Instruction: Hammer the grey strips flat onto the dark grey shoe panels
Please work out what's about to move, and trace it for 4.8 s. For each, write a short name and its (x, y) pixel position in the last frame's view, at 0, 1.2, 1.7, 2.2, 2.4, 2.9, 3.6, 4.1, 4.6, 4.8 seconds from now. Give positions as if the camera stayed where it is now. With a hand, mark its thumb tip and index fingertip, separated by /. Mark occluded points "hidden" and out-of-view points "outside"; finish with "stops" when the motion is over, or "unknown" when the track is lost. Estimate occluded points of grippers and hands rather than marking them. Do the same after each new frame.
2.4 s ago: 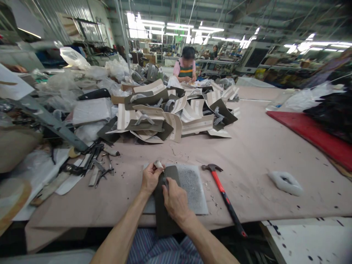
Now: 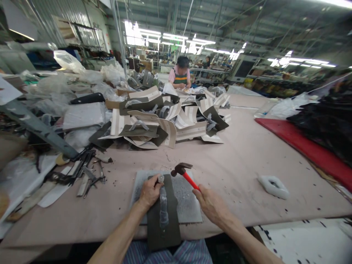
red and black claw hammer: (195, 187) (211, 197) (211, 197) (211, 197) (211, 197) (211, 197) (211, 197) (211, 197) (212, 201) (203, 184)
small metal punch: (161, 179) hidden hidden (159, 176) (158, 176) (136, 177) (149, 170) (149, 170) (153, 174) (152, 174)
dark grey panel with grey strip: (212, 139) (212, 139) (212, 139) (214, 143) (223, 148) (154, 198) (152, 204) stops

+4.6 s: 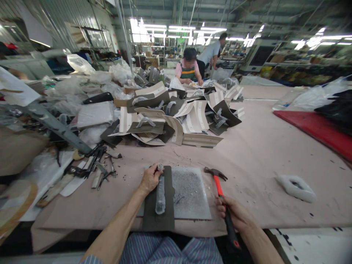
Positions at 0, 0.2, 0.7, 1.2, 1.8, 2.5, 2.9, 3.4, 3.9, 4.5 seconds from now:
red and black claw hammer: (222, 198) (211, 180) (200, 156) (205, 180) (217, 194) (217, 194) (217, 194) (217, 194) (218, 195) (204, 169)
small metal punch: (160, 169) (159, 169) (159, 168) (158, 169) (146, 163) (158, 171) (161, 173) (163, 175) stops
dark grey panel with grey strip: (159, 199) (158, 199) (159, 198) (158, 200) (162, 198) (165, 210) (165, 208) (167, 209) stops
left hand: (161, 171)/(163, 168) (160, 172)/(163, 169) (160, 172)/(163, 169) (160, 172)/(162, 169) (153, 163)/(150, 162) (163, 173)/(161, 171) (166, 176)/(164, 174) (166, 179)/(166, 176) (165, 181)/(167, 179) (165, 182)/(168, 180)
right hand: (217, 196)/(219, 198) (207, 178)/(205, 187) (188, 165)/(189, 173) (205, 183)/(207, 194) (162, 198)/(159, 195) (161, 194)/(164, 187) (163, 197)/(164, 195) (183, 188)/(183, 184) (212, 184)/(212, 190) (195, 174)/(196, 182)

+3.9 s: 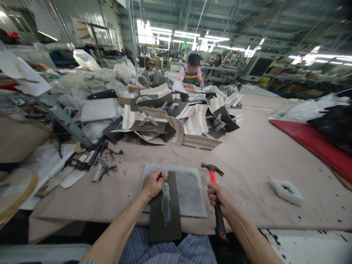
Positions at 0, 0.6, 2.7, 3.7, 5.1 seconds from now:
red and black claw hammer: (215, 192) (205, 165) (226, 185) (226, 185) (220, 185)
small metal punch: (164, 174) (165, 174) (155, 168) (151, 167) (168, 172)
dark grey panel with grey strip: (151, 140) (151, 140) hidden (169, 204) (168, 203)
left hand: (165, 177)/(168, 175) (165, 178)/(168, 176) (157, 168)/(158, 170) (158, 167)/(156, 167) (169, 176)/(172, 173)
right hand: (210, 182)/(209, 188) (196, 169)/(197, 177) unknown

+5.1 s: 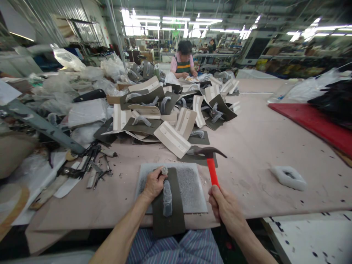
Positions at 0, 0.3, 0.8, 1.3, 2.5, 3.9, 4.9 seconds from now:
red and black claw hammer: (215, 183) (189, 176) (192, 181) (220, 188) (220, 188) (182, 177) (223, 197)
small metal punch: (164, 172) (165, 173) (164, 172) (164, 172) (156, 168) (161, 172) (161, 171)
left hand: (165, 175)/(168, 172) (165, 176)/(167, 174) (165, 176)/(167, 173) (166, 176)/(168, 171) (160, 170)/(159, 167) (162, 175)/(164, 173) (164, 175)/(164, 169)
right hand: (211, 185)/(210, 196) (192, 177)/(197, 184) (195, 188)/(198, 193) (205, 194)/(201, 182) (156, 196)/(160, 192) (185, 177)/(189, 183) (187, 191)/(187, 182)

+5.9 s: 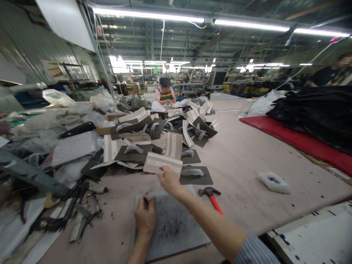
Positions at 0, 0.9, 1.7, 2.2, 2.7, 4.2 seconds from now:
red and black claw hammer: (218, 210) (218, 210) (218, 210) (218, 210) (224, 222) (228, 217)
small metal punch: (148, 197) (131, 206) (158, 194) (158, 193) (163, 197) (162, 195)
dark grey panel with grey strip: (163, 178) (165, 211) (170, 234) stops
left hand: (153, 198)/(152, 199) (138, 202)/(137, 202) (163, 195)/(161, 193) (164, 195)/(162, 193) (165, 200)/(166, 196) (167, 198)/(165, 195)

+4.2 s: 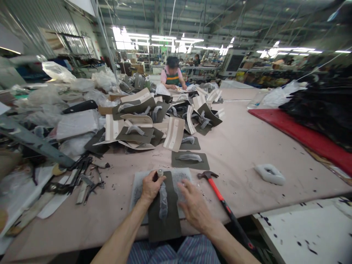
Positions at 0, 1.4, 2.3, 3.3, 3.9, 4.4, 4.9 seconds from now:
red and black claw hammer: (220, 197) (217, 194) (181, 169) (212, 200) stops
small metal punch: (160, 174) (156, 175) (160, 178) (153, 173) (144, 173) (148, 172) (148, 173)
dark grey panel with grey strip: (163, 206) (162, 207) (162, 210) (161, 209) (161, 166) hidden hidden
dark grey panel with grey strip: (190, 160) (190, 160) (190, 160) (190, 160) (190, 160) (189, 159) (181, 175)
left hand: (165, 176)/(162, 174) (160, 177)/(160, 175) (161, 180)/(163, 178) (159, 176)/(158, 174) (149, 174)/(148, 176) (152, 173)/(150, 170) (152, 172)/(150, 172)
right hand: (187, 201)/(180, 186) (211, 193)/(213, 189) (181, 171)/(184, 176) (168, 202)/(164, 187) (178, 160)/(176, 154) (181, 159)/(181, 154) (180, 166)/(183, 161)

